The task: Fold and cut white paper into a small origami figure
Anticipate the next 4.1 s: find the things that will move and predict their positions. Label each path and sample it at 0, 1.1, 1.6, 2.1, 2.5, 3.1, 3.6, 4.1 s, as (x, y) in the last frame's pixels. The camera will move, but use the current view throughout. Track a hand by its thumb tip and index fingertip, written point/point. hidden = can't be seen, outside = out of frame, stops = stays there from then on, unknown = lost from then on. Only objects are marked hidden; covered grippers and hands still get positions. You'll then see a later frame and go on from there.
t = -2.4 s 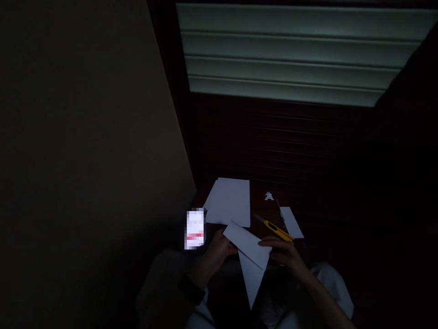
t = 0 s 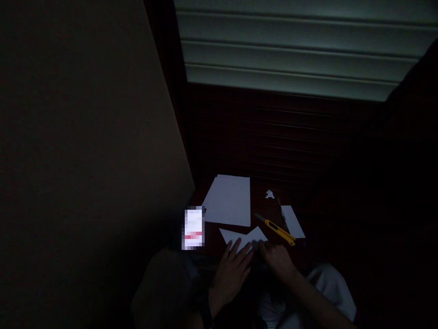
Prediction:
folded white paper sheet: (245, 240) (247, 240) (246, 241) (249, 240) (248, 246) (255, 244) stops
left hand: (251, 269)/(257, 251) (250, 267)/(257, 251) (250, 267)/(256, 252) (248, 267)/(255, 251) (243, 246)/(249, 238) (249, 242)/(256, 236) stops
right hand: (266, 251)/(260, 245) (271, 241)/(267, 238) (267, 246)/(260, 234) (270, 258)/(266, 243) (269, 243)/(269, 244) (279, 243)/(277, 243) (263, 253)/(257, 248) (261, 251)/(260, 249)

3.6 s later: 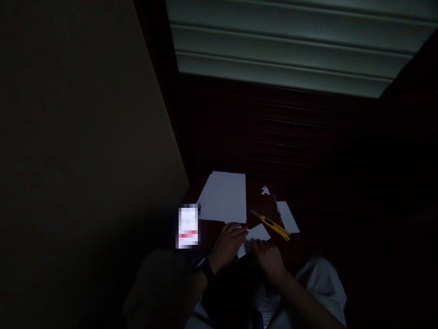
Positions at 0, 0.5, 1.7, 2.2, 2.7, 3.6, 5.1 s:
folded white paper sheet: (249, 238) (247, 240) (247, 232) (249, 232) (249, 232) (247, 231) (254, 224)
yellow utility knife: (272, 226) (272, 226) (272, 226) (272, 226) (272, 226) (272, 226) (280, 230)
left hand: (245, 239)/(252, 234) (245, 240)/(251, 234) (246, 233)/(247, 221) (247, 234)/(253, 226) unknown
right hand: (258, 250)/(253, 245) (257, 248)/(256, 246) (261, 222)/(260, 229) (257, 226)/(258, 233) (255, 243)/(254, 252) (269, 232)/(266, 234) (278, 236)/(281, 234)

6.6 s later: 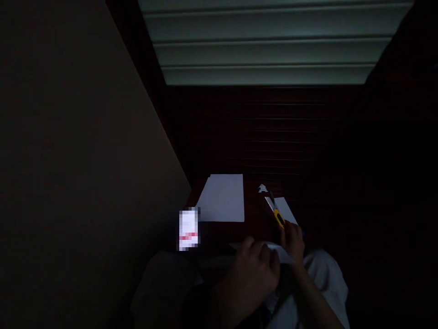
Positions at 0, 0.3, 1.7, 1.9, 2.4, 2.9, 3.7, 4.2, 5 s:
folded white paper sheet: (268, 249) (239, 221) (248, 232) (246, 232) (246, 228) (247, 229) (247, 230) (238, 225) (234, 227)
yellow utility knife: (278, 217) (277, 218) (263, 233) (263, 233) (262, 234) (261, 236) (263, 233) (260, 228) (261, 228)
left hand: (272, 265)/(274, 258) (247, 245)/(252, 241) (253, 230)/(258, 219) (246, 225)/(250, 214) (252, 228)/(253, 213) (252, 227)/(253, 214) (252, 228)/(253, 216) (247, 247)/(247, 229) (246, 257)/(248, 239)
right hand: (282, 229)/(285, 221) (280, 229)/(282, 222) (271, 237)/(264, 227) (272, 237)/(265, 228) (271, 238)/(265, 226) (267, 239)/(263, 230) (269, 236)/(263, 229) (266, 237)/(260, 226) (268, 236)/(268, 221)

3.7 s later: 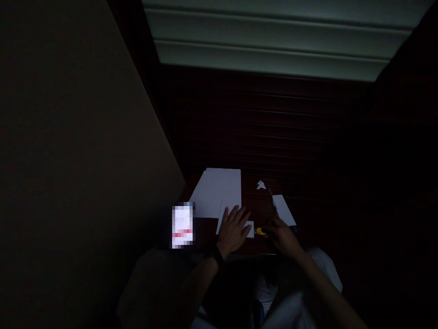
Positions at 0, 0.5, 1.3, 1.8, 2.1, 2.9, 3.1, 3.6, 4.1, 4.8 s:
folded white paper sheet: (245, 228) (236, 223) (232, 225) stops
yellow utility knife: (262, 231) (259, 226) (261, 227) (260, 233) (259, 235) (259, 241) stops
left hand: (251, 227)/(252, 214) (245, 246)/(245, 227) (244, 257)/(246, 237) unknown
right hand: (268, 235)/(261, 227) (264, 236)/(259, 224) (267, 234)/(267, 219) (267, 237)/(262, 228) (267, 239)/(261, 231) (265, 245)/(259, 236) stops

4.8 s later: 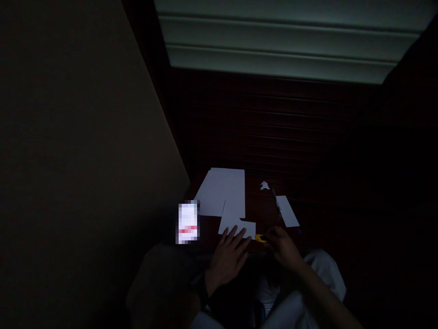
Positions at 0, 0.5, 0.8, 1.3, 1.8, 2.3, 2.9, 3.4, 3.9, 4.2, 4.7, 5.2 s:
folded white paper sheet: (236, 223) (246, 229) (245, 228) (246, 228) (246, 228) (246, 229) hidden hidden (246, 230) (246, 230) stops
left hand: (247, 254)/(252, 238) (245, 229)/(248, 216) (245, 229)/(248, 215) unknown

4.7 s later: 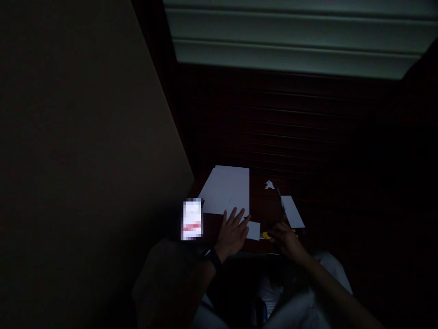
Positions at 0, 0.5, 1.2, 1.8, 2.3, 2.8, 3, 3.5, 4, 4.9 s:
folded white paper sheet: (250, 229) (247, 228) (242, 226) (244, 226) (243, 227) (246, 227) (246, 228) (246, 228) (246, 227) (241, 230)
yellow utility knife: (268, 236) (273, 239) (274, 238) (267, 240) (264, 241) stops
right hand: (275, 239)/(266, 235) (279, 241)/(270, 237) (279, 242)/(273, 235) (271, 244)/(266, 235) (268, 246)/(267, 239) (264, 245)/(266, 239) (266, 246)/(266, 236) (269, 242)/(266, 234) (267, 242)/(263, 234) (264, 242)/(262, 239)

